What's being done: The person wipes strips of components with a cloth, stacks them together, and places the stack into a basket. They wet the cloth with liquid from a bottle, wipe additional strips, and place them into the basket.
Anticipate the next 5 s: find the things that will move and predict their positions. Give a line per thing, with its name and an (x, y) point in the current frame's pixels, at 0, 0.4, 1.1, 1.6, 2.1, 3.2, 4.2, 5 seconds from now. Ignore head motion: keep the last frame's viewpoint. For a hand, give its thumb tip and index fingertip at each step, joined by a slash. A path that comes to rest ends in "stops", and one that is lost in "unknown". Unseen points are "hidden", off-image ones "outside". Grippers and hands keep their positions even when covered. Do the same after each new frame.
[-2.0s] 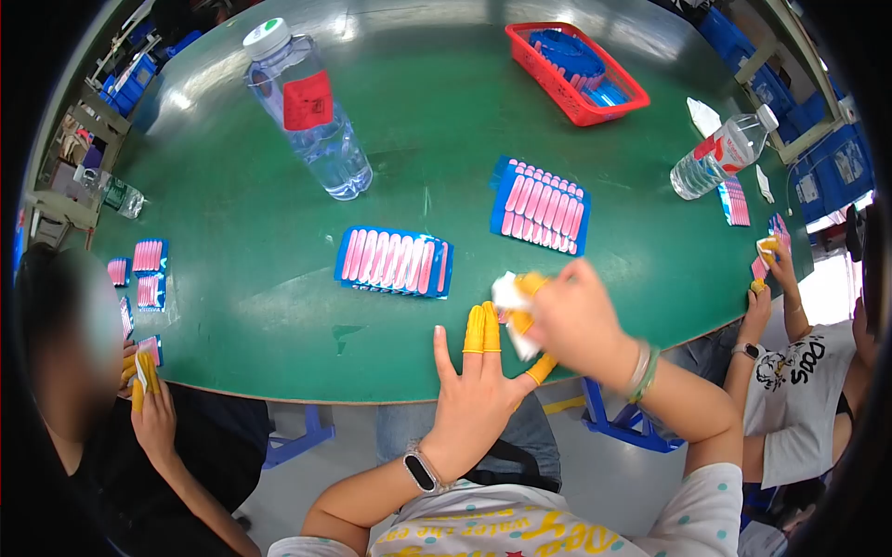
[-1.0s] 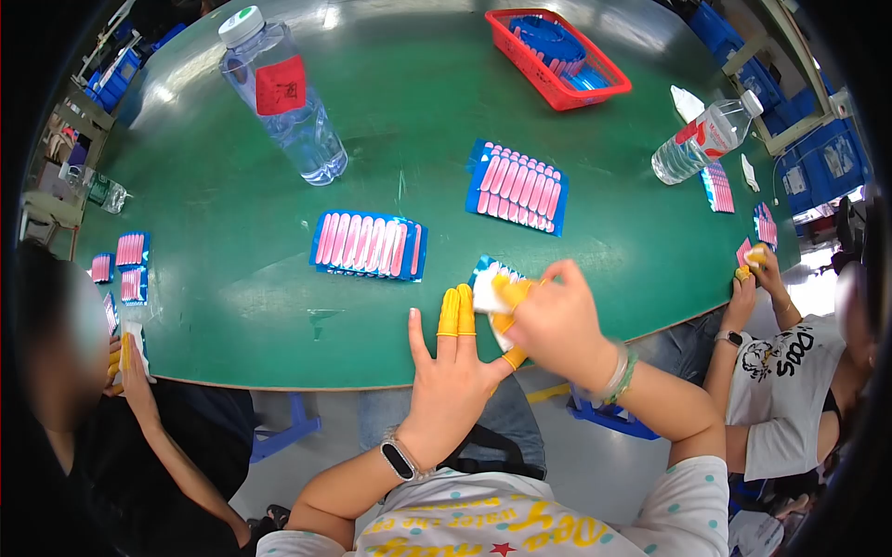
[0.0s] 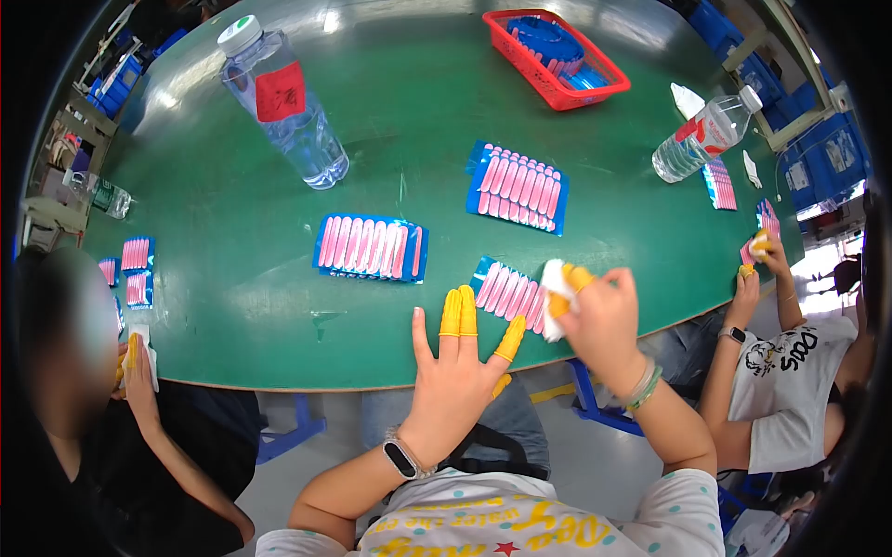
white wiping cloth: (555, 297) (559, 296) (577, 289) (609, 282) (559, 280) (498, 274) (536, 282) (518, 280)
blue strip with pink pieces: (514, 295) (518, 293) (369, 247) stops
blue strip with pink pieces: (519, 185) (519, 185) (519, 185) (519, 185) (522, 302) (483, 299) (529, 298) (506, 302)
left hand: (504, 379)/(519, 322) (507, 377)/(517, 322) (386, 319)/(356, 271) (548, 311)/(535, 251) (516, 381)/(535, 334) (504, 377)/(528, 339) (432, 354)/(428, 340) (421, 340)/(423, 324)
right hand: (554, 304)/(566, 289) (559, 305)/(569, 289) (569, 293)/(578, 274) (610, 276)/(619, 260) (561, 279)/(565, 247) (512, 294)/(519, 289) (538, 286)/(543, 255) (525, 285)/(523, 254)

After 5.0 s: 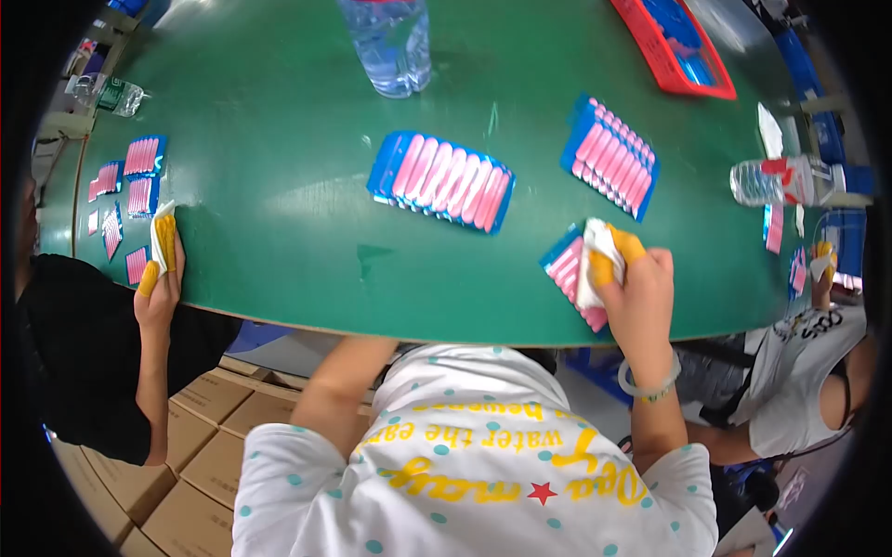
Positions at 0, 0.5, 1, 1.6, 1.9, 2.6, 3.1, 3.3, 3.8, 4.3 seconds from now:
white wiping cloth: (595, 259) (559, 218) (563, 198) (559, 217) (554, 218) (607, 208) (629, 233) (587, 271) (632, 242) (656, 194)
blue strip with pink pieces: (573, 274) (540, 238) (569, 259) (579, 271) (578, 263) (574, 245) (578, 244) (573, 237) (553, 245) (442, 176)
left hand: (459, 280)/(464, 263) (448, 383)/(468, 342) (538, 340)/(557, 285) (549, 335)/(562, 285) (551, 341)/(572, 280) (555, 341)/(587, 275) (561, 339)/(579, 263) (550, 338)/(575, 271) (535, 336)/(537, 265) (527, 294)/(519, 212)
right hand: (599, 266)/(608, 234) (565, 220)/(578, 206) (573, 207)/(575, 171) (567, 225)/(571, 189) (567, 242)/(576, 225) (609, 216)/(624, 217) (626, 242)/(644, 220) (586, 302)/(599, 271) (629, 240)/(641, 221) (654, 189)/(663, 174)

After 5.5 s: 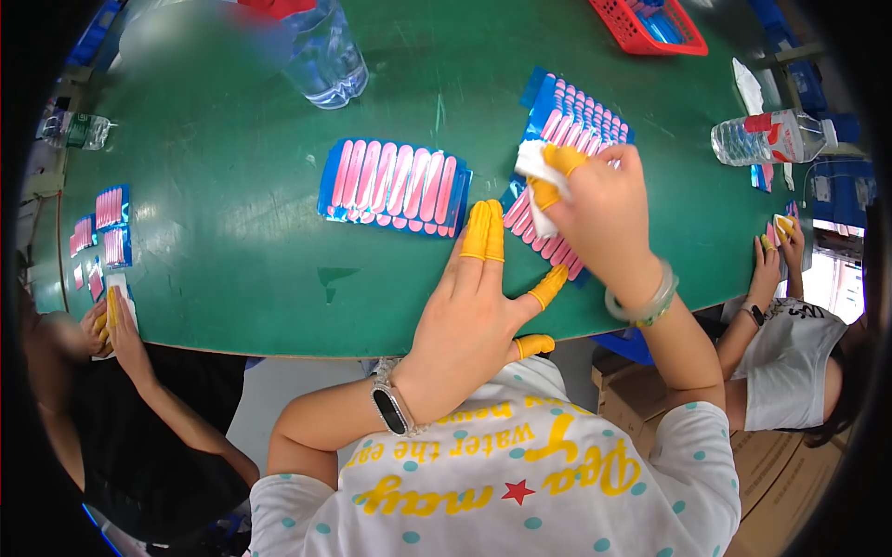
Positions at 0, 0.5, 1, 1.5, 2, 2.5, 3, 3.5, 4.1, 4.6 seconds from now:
white wiping cloth: (535, 175) (551, 178) (550, 201) (582, 191) (574, 266) (616, 231) (587, 215) (598, 217) (592, 196) (559, 288)
blue strip with pink pieces: (541, 230) (545, 229) (540, 227) (550, 225) (546, 220) (539, 239) (397, 180) hidden hidden hidden
stack of blue and pink strips: (394, 188) (394, 188) (394, 188) (394, 188) (394, 188) (394, 188) (394, 188) (413, 193) (402, 196) (402, 187)
left hand: (545, 341)/(555, 280) (544, 338)/(560, 276) (544, 339)/(556, 275) (544, 337)/(550, 254) (536, 337)/(532, 243) (519, 337)/(515, 262) (399, 273)/(395, 139) (386, 226)/(453, 110) (353, 237)/(418, 128) (345, 209)/(412, 120)
right hand: (547, 193)/(550, 168) (550, 194)/(560, 166) (551, 215)/(562, 187) (579, 202)/(589, 178) (573, 276)/(586, 251) (613, 231)/(627, 208) (585, 214)/(599, 185) (590, 218)/(602, 195) (586, 190)/(592, 159) (528, 196)/(549, 108)

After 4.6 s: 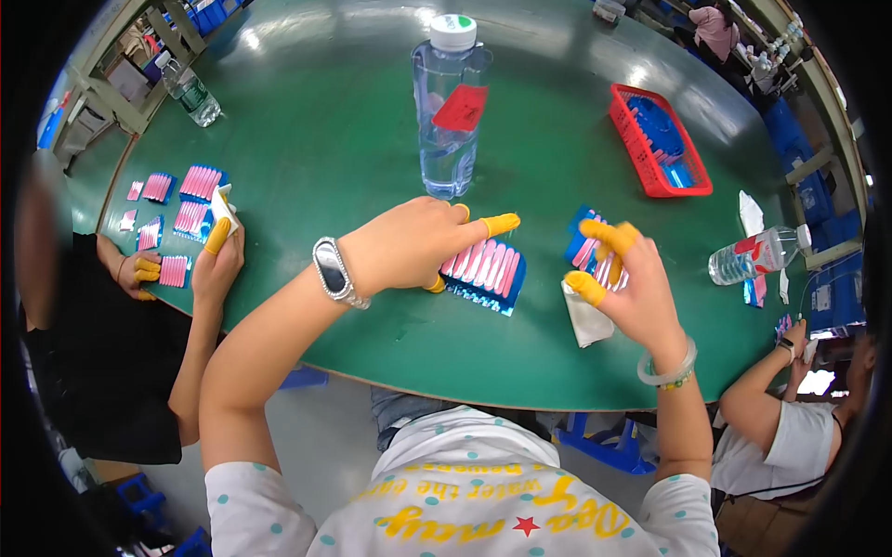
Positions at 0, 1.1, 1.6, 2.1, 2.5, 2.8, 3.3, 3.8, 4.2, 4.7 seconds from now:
stack of blue and pink strips: (478, 269) (468, 271) (471, 274) (452, 309) (446, 302) (544, 262) (680, 293) stops
bundle of blue and pink strips: (655, 128) (655, 128) (655, 128) (655, 128) (655, 128) (655, 128) (665, 134) (675, 141) (682, 146) (677, 149)
left hand: (436, 271)/(504, 222) (432, 282)/(465, 236) (423, 289)/(463, 229) (431, 332)/(464, 256) (431, 326)/(469, 245) (532, 282)/(570, 185) (686, 170)/(708, 174) (669, 165)/(690, 165) (684, 163)/(684, 152) (671, 154)/(693, 145)
right hand: (570, 282)/(590, 230) (492, 278)/(491, 253) (491, 283)/(486, 245) (475, 345)/(470, 277) (475, 332)/(467, 281) (563, 298)/(561, 244) (693, 308)/(691, 278) (692, 312)/(694, 283) stops

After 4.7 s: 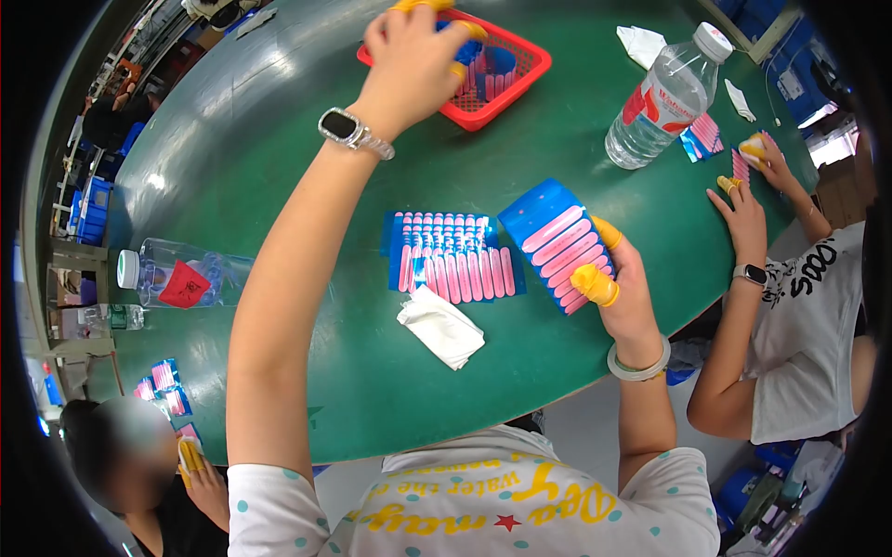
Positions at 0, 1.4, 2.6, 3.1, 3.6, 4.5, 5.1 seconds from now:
stack of blue and pink strips: (559, 244) (526, 147) (564, 251) (562, 251) (565, 236) (480, 58) (475, 66)
bundle of blue and pink strips: (463, 56) (393, 43) (461, 74) (458, 69) (423, 41) stops
left hand: (451, 72)/(470, 38) (466, 54)/(469, 21) (480, 48)/(486, 54) (458, 72)/(498, 24) (546, 81)/(548, 54) (458, 82)/(445, 47) (455, 95)/(432, 75)
right hand: (570, 273)/(570, 218) (532, 173)/(532, 112) (583, 279)/(566, 220) (581, 279)/(565, 221) (586, 264)/(571, 203) (503, 63)/(470, 39) (484, 82)/(463, 35)

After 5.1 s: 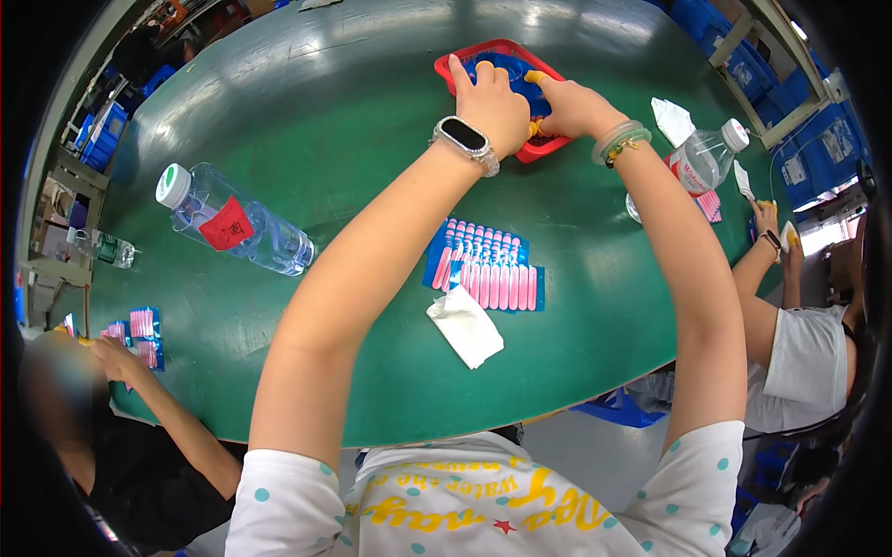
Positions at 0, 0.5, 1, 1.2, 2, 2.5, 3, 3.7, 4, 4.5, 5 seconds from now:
white wiping cloth: (464, 327) (464, 327) (464, 327) (464, 327) (464, 327) (464, 327) (464, 327) (464, 327) (464, 327) (462, 326) (436, 337)
red plastic basket: (510, 97) (510, 97) (510, 97) (510, 97) (510, 97) (510, 97) (513, 99) (508, 100) (509, 100) (492, 126) (492, 126)
left hand: (517, 127)/(501, 104) (543, 132)/(519, 92) (543, 133)/(516, 85) (540, 131)/(514, 85) (535, 124)/(514, 84) (529, 121)/(504, 80) (522, 108)/(495, 63) (438, 217)/(423, 139) (387, 281)/(369, 204) (381, 368)/(372, 299) (421, 375)/(386, 297)
right hand: (541, 122)/(533, 77) (546, 127)/(539, 76) (553, 119)/(536, 74) (557, 120)/(536, 70) (559, 90)/(530, 73) (554, 66)/(541, 40) (555, 90)/(558, 85) (548, 124)/(565, 84) (547, 127)/(567, 84) (457, 320)/(472, 276) (434, 345)/(434, 313)

